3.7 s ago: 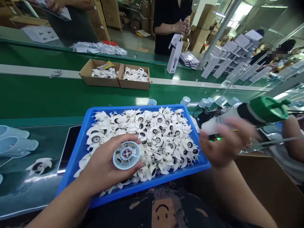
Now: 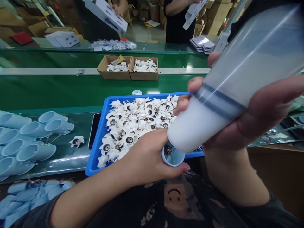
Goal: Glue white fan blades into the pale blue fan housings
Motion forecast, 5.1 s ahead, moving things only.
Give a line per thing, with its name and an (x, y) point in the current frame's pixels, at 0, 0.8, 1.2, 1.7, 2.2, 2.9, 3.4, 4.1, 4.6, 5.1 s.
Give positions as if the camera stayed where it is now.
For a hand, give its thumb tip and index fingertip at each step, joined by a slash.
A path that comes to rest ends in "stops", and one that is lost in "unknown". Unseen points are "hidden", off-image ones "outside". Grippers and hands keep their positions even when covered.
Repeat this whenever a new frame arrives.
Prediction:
white glue dispenser with green cap: (240, 82) (260, 112) stops
pale blue fan housing: (173, 154) (121, 127) (123, 124) (139, 131) (149, 139) (148, 135) (145, 135) (147, 134) (145, 134) (129, 123)
white fan blade: hidden hidden hidden (162, 126) (157, 127) (158, 121) (153, 116) hidden hidden hidden
left hand: (185, 166)/(181, 145) (133, 130)/(123, 117) (132, 129)/(120, 116) (138, 142)/(131, 116) (150, 151)/(147, 126) (148, 144)/(145, 121) (143, 142)/(139, 120) (143, 146)/(143, 123) (143, 144)/(140, 122) (128, 129)/(125, 112)

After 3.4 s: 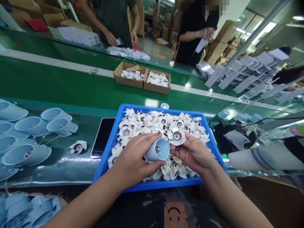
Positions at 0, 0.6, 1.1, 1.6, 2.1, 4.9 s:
white glue dispenser with green cap: (273, 156) (273, 156) (273, 156) (273, 156) (273, 156) (272, 146)
pale blue fan housing: (158, 151) (157, 151) (160, 152) (148, 136) (144, 135) (158, 105)
left hand: (162, 161)/(162, 138) (158, 164)/(161, 140) (162, 164)/(164, 140) (147, 145)/(149, 127) (148, 143)/(144, 127) unknown
right hand: (181, 138)/(177, 134) (160, 77)/(160, 80) (193, 132)/(187, 126) (248, 174)/(252, 169) (169, 139)/(168, 135) (255, 154)/(270, 143)

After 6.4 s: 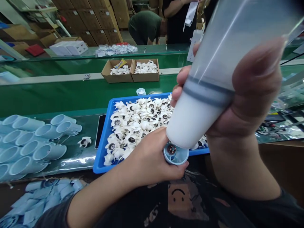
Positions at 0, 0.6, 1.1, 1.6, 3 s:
white glue dispenser with green cap: hidden (203, 76) (235, 68) (252, 96) (252, 96)
pale blue fan housing: (176, 153) (170, 148) (149, 136) (111, 130) (141, 144)
left hand: (181, 160)/(180, 146) (179, 156)/(177, 143) (156, 145)/(157, 129) (124, 136)/(119, 121) (150, 149)/(151, 131)

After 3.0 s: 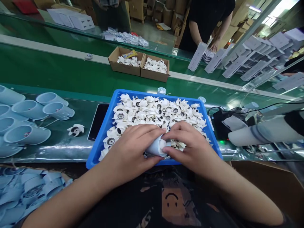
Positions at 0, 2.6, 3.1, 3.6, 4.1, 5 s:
white glue dispenser with green cap: (273, 129) hidden (257, 100) (265, 98) (229, 136) (229, 136)
pale blue fan housing: (157, 146) (152, 89) stops
pale blue fan housing: hidden (161, 153) (187, 163) (175, 152) (128, 127) (137, 133)
left hand: (158, 151)/(164, 134) (161, 171)/(170, 135) (199, 180)/(193, 153) (179, 171)/(181, 139) (140, 139)/(139, 121) (145, 145)/(146, 122)

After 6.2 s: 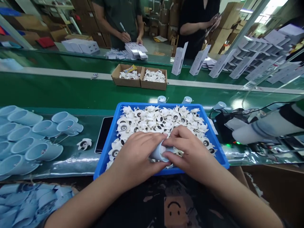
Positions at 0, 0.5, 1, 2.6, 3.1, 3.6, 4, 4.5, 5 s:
white glue dispenser with green cap: (275, 125) (275, 125) (275, 125) (275, 125) (275, 125) (297, 126) (277, 129) (278, 130) (272, 126)
pale blue fan housing: (160, 151) (126, 99) (137, 101) stops
pale blue fan housing: hidden hidden hidden hidden hidden (152, 158) (180, 168) (173, 163) (134, 138)
left hand: (168, 160)/(170, 141) (133, 96)/(129, 94) (113, 125)/(106, 120) unknown
right hand: (166, 151)/(162, 146) (187, 163)/(182, 158) (189, 160)/(184, 155) unknown

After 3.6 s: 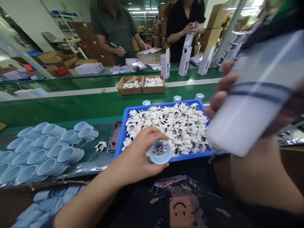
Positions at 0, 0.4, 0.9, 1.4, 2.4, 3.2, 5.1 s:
white glue dispenser with green cap: (257, 92) (232, 92) (237, 94) (250, 99) (250, 99) (250, 99) hidden
pale blue fan housing: (159, 152) (188, 158) (181, 155) (141, 135) (140, 133) (160, 146) (140, 104)
white fan blade: hidden hidden hidden hidden (174, 122) (166, 143) hidden
left hand: (161, 162)/(167, 143) (204, 171)/(195, 150) (189, 165)/(186, 141) (152, 137)/(146, 126) (152, 138)/(143, 125) (168, 150)/(166, 131) unknown

